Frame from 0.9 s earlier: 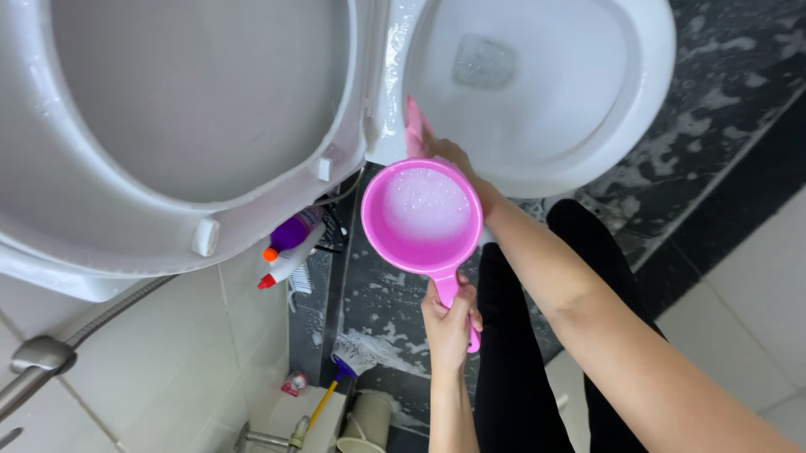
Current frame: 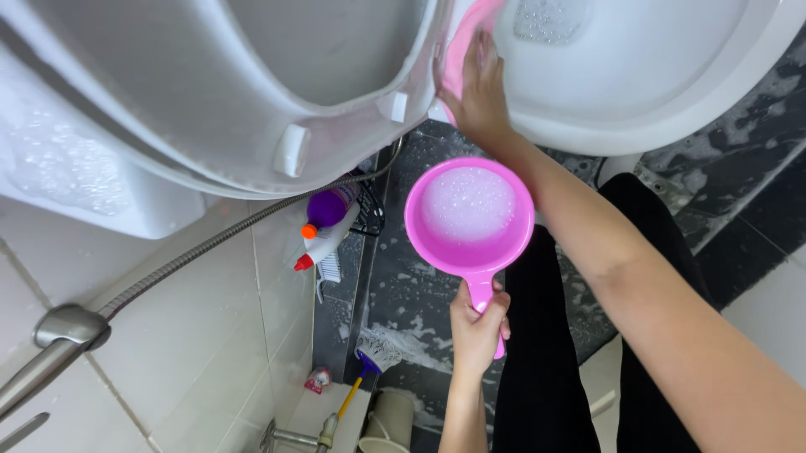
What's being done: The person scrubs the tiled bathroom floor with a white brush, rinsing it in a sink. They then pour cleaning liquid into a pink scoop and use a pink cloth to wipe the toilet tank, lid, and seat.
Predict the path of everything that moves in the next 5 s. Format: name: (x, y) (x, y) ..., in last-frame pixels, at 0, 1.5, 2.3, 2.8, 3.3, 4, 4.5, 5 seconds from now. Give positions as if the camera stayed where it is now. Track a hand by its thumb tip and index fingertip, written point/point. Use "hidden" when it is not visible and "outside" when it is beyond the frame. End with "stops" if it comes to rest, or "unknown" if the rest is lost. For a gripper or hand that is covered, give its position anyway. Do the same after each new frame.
pink plastic scoop: (470, 221) (585, 57) (525, 179) (462, 307) (526, 233) (526, 231) (482, 295) (458, 313)
pink cloth: (463, 44) outside outside outside outside outside (296, 82) (302, 113)
white toilet seat: (302, 69) (302, 69) outside outside outside outside stops
white toilet lid: (283, 63) (283, 63) (283, 63) (283, 63) (283, 63) (324, 47) (338, 65) (355, 78)
left hand: (501, 296)/(497, 289) (656, 156)/(641, 150) (658, 270)/(641, 259) (610, 390)/(593, 375) (649, 317)/(634, 309) (656, 317)/(640, 309) (610, 381)/(595, 370) (583, 383)/(567, 374)
right hand: (444, 97)/(473, 44) outside outside unknown

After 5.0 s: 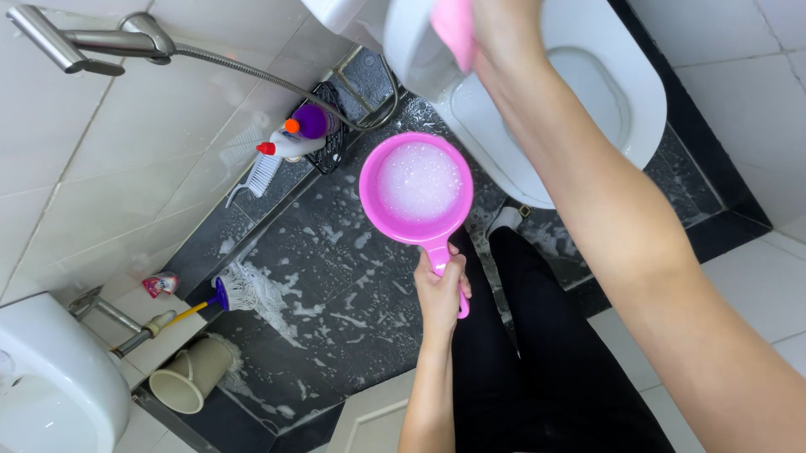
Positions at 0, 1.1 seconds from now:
pink plastic scoop: (417, 194) (483, 157)
pink cloth: (453, 28) (622, 198)
white toilet lid: (418, 44) (561, 104)
left hand: (460, 257)/(454, 251) (505, 220)/(501, 215)
right hand: outside (611, 195)/(625, 181)

